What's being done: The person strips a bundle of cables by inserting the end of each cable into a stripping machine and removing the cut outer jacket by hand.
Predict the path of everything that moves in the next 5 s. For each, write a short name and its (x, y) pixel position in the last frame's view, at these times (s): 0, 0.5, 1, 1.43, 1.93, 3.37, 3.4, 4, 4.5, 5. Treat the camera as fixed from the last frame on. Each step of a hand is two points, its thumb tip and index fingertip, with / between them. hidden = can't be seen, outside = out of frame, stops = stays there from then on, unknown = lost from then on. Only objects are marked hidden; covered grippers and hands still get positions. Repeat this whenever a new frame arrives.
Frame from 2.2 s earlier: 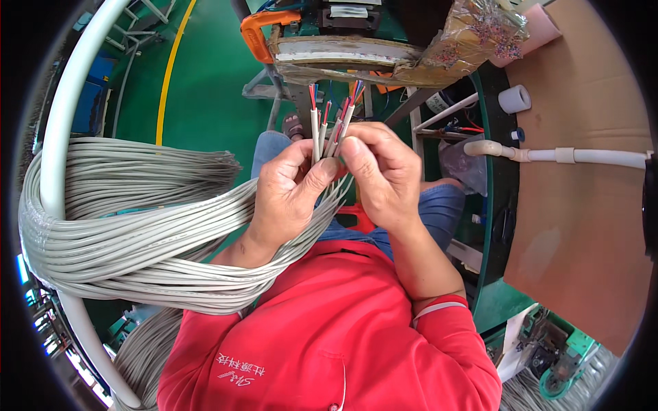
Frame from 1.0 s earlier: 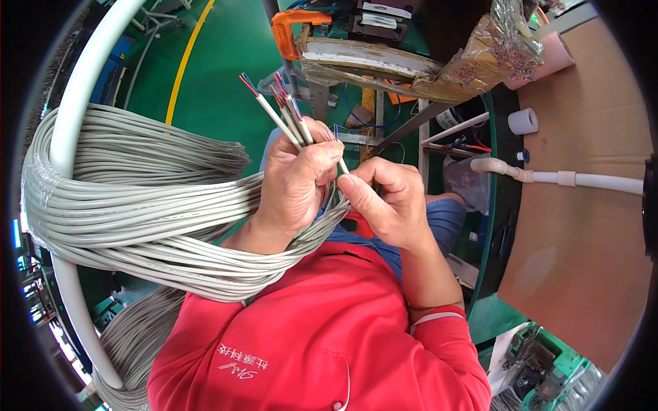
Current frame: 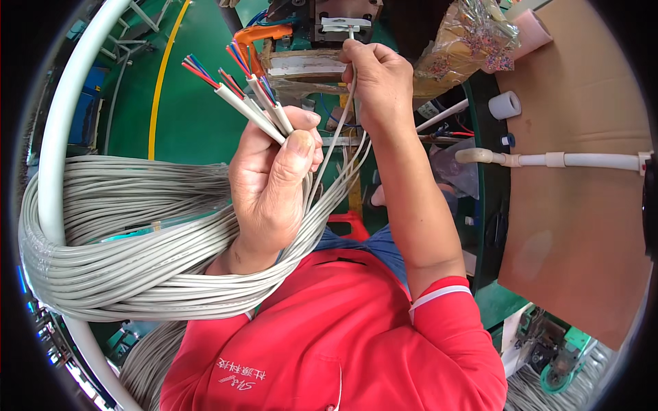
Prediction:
single grey cable: (350, 101) (348, 115) hidden hidden hidden hidden hidden hidden hidden hidden
single grey cable: hidden (318, 131) (349, 143) (339, 156) (319, 179) (353, 94) (352, 95) (355, 114) hidden hidden
single grey cable: hidden hidden hidden hidden hidden hidden hidden hidden (368, 132) (335, 169)
left hand: (299, 140)/(313, 119) (319, 151)/(316, 141) (311, 153)/(323, 146) (326, 160)/(329, 157) (306, 164)/(300, 163) (286, 122)/(305, 103) (285, 121)/(305, 100) (301, 144)/(315, 119) (314, 157)/(321, 147) (321, 160)/(321, 154)
right hand: (347, 46)/(345, 62) (347, 122)/(363, 106) (342, 153)/(338, 142) (338, 172)/(336, 167) (319, 185)/(323, 185) (346, 43)/(345, 58) (347, 42)/(346, 57) (355, 110)/(363, 99) (352, 152)/(343, 150) (339, 186)/(338, 191)

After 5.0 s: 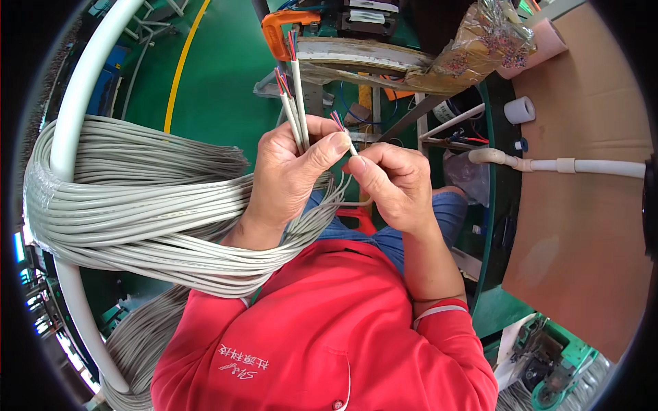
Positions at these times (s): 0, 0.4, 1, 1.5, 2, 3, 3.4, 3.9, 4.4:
single grey cable: (352, 149) (345, 158) (364, 130) (382, 91) (375, 85) hidden hidden hidden hidden
single grey cable: hidden hidden hidden hidden hidden (351, 148) (340, 159) (345, 142) (376, 92)
left hand: (339, 138)/(339, 133) (333, 141)/(331, 139) (308, 120)/(310, 119) (320, 111)/(338, 98) (312, 96)/(328, 81) (335, 139)/(338, 131) (329, 140)/(326, 136) (294, 101)/(295, 110) (310, 104)/(335, 93)
right hand: (354, 166)/(352, 172) (342, 174)/(345, 179) (363, 144)/(370, 159) (379, 43)/(372, 56) (378, 32)/(370, 45) (347, 165)/(351, 166) (335, 175)/(342, 176) (346, 156)/(355, 168) (374, 39)/(367, 58)

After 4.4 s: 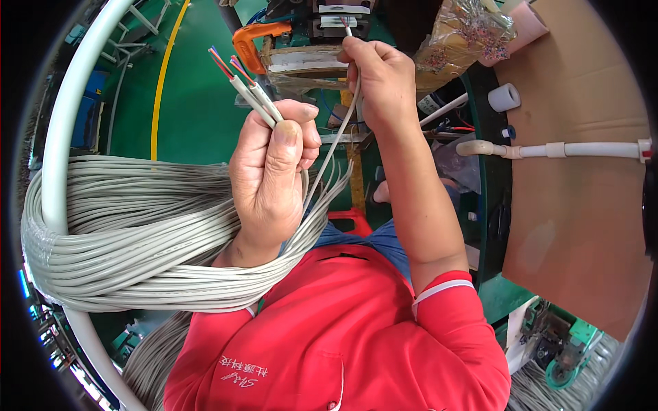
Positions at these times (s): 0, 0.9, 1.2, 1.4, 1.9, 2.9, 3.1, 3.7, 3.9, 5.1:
single grey cable: (355, 98) (351, 113) hidden hidden hidden hidden hidden hidden hidden hidden
single grey cable: hidden (322, 112) (370, 121) (347, 142) (328, 165) (366, 114) (358, 95) (353, 114) (379, 109) hidden
single grey cable: hidden (310, 107) (304, 110) (270, 109) (263, 116) (282, 82) (282, 75) (275, 77) (335, 105) (341, 173)
left hand: (287, 125)/(311, 109) (320, 144)/(320, 126) (315, 141)/(315, 130) (308, 137)/(313, 125) (316, 145)/(315, 139) (301, 119)/(316, 104) (306, 111)/(321, 97) (295, 112)/(312, 97) (328, 144)/(332, 128) (323, 157)/(315, 154)
right hand: (348, 43)/(342, 63) (363, 124)/(379, 103) (357, 144)/(348, 139) (348, 160)/(345, 167) (329, 183)/(334, 186) (357, 69)/(356, 90) (352, 52)/(349, 67) (350, 63)/(350, 81) (380, 115)/(380, 110) (344, 185)/(346, 184)

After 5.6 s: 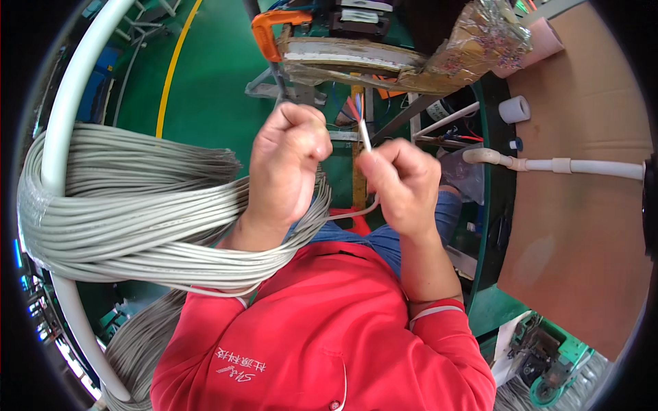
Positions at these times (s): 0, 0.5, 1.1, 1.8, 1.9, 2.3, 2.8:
bundle of grey cables: (134, 228) (129, 235) (127, 235) (128, 220) (127, 212) (121, 205) (137, 182)
single grey cable: (366, 139) (370, 101) (363, 106) hidden hidden hidden hidden
left hand: (314, 131)/(309, 130) (341, 141)/(333, 140) (342, 141)/(335, 139) (349, 248)/(347, 245) (348, 250)/(344, 248) (311, 227)/(311, 235) (287, 228)/(285, 203)
right hand: (363, 157)/(368, 170) (368, 46)/(365, 59) (367, 50)/(366, 67) (344, 189)/(350, 167) (311, 195)/(311, 160) (287, 188)/(286, 175) (320, 171)/(322, 160)

